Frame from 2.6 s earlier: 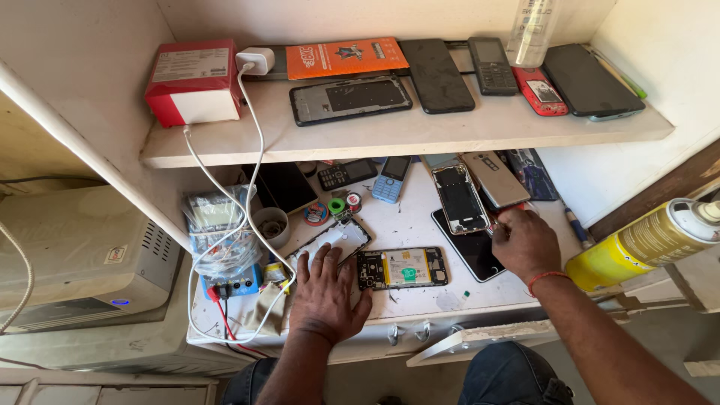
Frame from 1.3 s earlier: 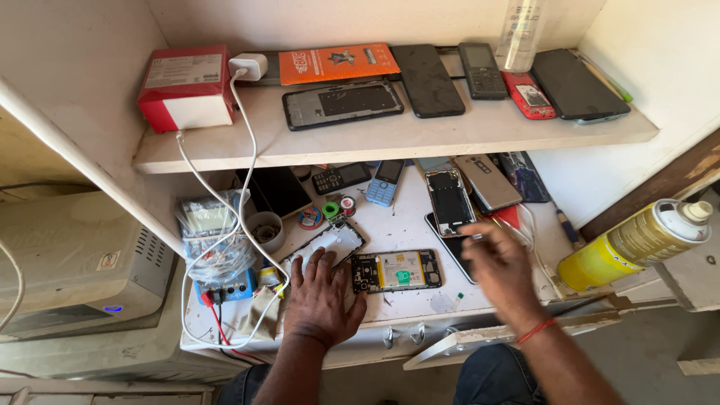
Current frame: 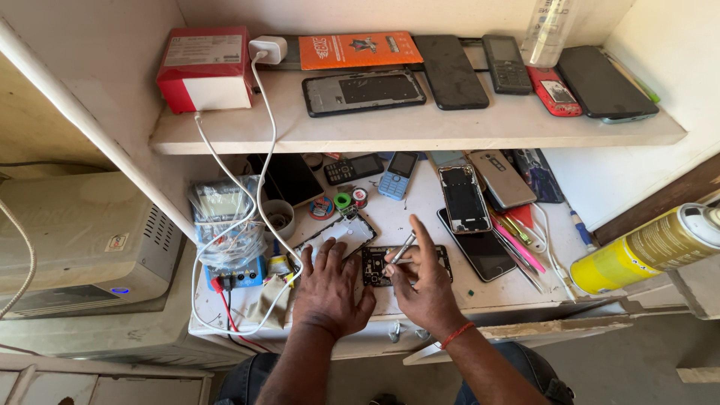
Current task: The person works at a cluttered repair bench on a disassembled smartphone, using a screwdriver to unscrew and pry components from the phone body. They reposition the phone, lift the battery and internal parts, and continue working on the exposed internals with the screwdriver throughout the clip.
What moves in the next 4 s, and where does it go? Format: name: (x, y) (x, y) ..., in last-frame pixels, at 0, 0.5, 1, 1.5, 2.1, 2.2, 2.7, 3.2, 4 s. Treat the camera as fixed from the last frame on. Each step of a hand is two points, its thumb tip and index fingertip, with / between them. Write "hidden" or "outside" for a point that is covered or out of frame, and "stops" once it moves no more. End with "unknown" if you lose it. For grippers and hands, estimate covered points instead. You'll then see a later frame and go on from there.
small silver precision screwdriver: (402, 251) (396, 257) (395, 259) (386, 260) (384, 260) (383, 257) (381, 266) (392, 259) (387, 264)
right hand: (392, 270)/(417, 219) (385, 275)/(405, 227) (386, 277)/(399, 229) (374, 270)/(375, 237) (377, 273)/(373, 240) (382, 268)/(375, 237) (378, 273)/(373, 241) (386, 268)/(387, 228) (381, 274)/(388, 236)

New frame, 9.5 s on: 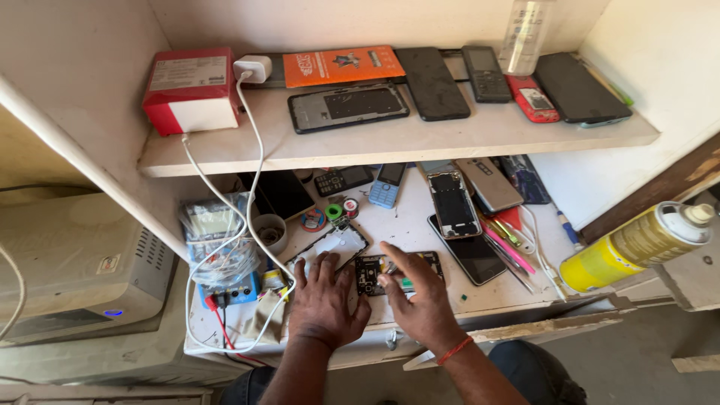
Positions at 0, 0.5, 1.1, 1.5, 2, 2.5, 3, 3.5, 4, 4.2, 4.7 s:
small silver precision screwdriver: (390, 271) (393, 266) (406, 235) (411, 236) (414, 236) (413, 237) (382, 267) (381, 269) (380, 269) (377, 270) (374, 272)
right hand: (382, 278)/(383, 240) (390, 271)/(399, 234) (404, 238)/(416, 210) (408, 240)/(424, 212) (412, 239)/(427, 213) (409, 243)/(425, 213) (373, 278)/(375, 245) (375, 280)/(375, 247) (374, 279)/(373, 247) (376, 278)/(370, 247) (375, 280)/(365, 239)

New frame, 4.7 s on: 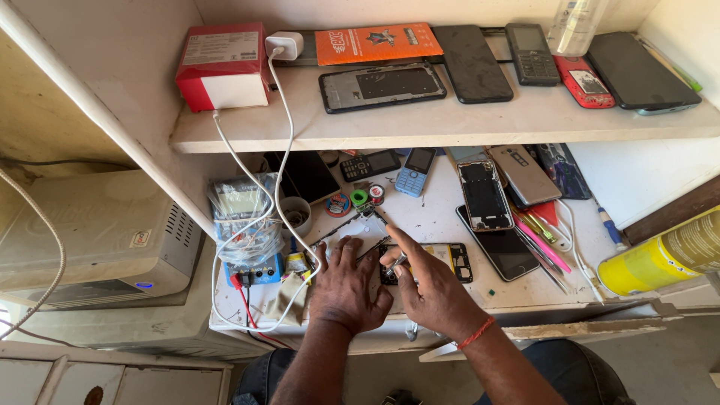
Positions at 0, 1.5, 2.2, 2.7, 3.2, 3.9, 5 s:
right hand: (398, 270)/(390, 226) (385, 266)/(384, 225) (384, 265)/(388, 240) (387, 263)/(404, 252) (387, 267)/(397, 258) (394, 269)/(399, 258) (393, 270)/(390, 257)

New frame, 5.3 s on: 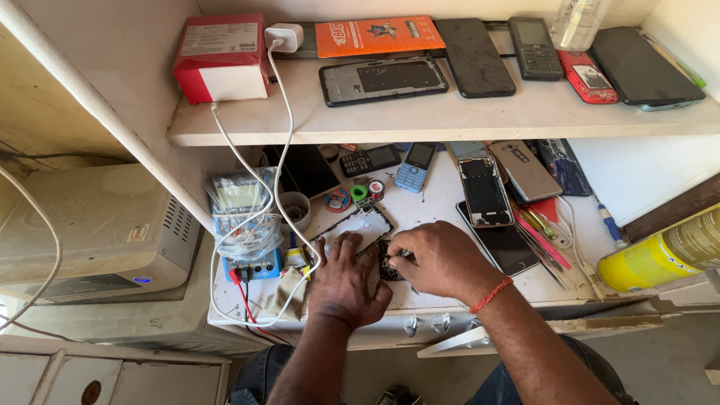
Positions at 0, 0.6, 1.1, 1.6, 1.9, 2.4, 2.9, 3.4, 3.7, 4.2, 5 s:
small silver precision screwdriver: (402, 254) (401, 254) (405, 251) (424, 239) (429, 239) (427, 240) (426, 240) (427, 240) (428, 240) hidden hidden
left hand: (382, 288)/(372, 246) (383, 287)/(373, 246) (382, 287)/(372, 246) (383, 275)/(368, 250) (381, 277)/(374, 260) (381, 274)/(374, 256) (372, 270)/(361, 256) (370, 271)/(364, 248) (370, 271)/(364, 244) (382, 274)/(372, 248) (382, 273)/(372, 247)
right hand: (393, 264)/(397, 256) (394, 263)/(396, 257) (395, 261)/(400, 255) (412, 245)/(419, 241) (417, 244)/(424, 240) (417, 246)/(423, 243) (417, 245)/(424, 243) (419, 247)/(423, 244) (419, 247)/(424, 243) (417, 246)/(439, 245) (406, 240)/(419, 241)

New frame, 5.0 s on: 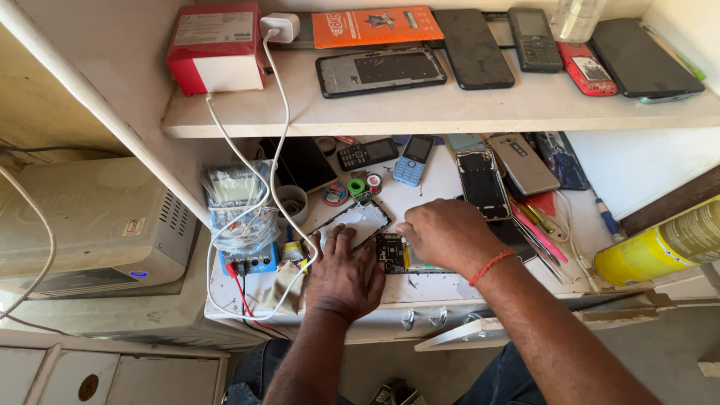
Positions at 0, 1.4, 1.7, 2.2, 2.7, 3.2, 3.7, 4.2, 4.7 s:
right hand: (404, 234)/(417, 235) (412, 238)/(426, 240) (412, 242)/(418, 239) (413, 245)/(412, 233) (413, 244)/(414, 237) (414, 242)/(415, 237) (417, 246)/(419, 240) (401, 246)/(403, 239) (398, 244)/(398, 236)

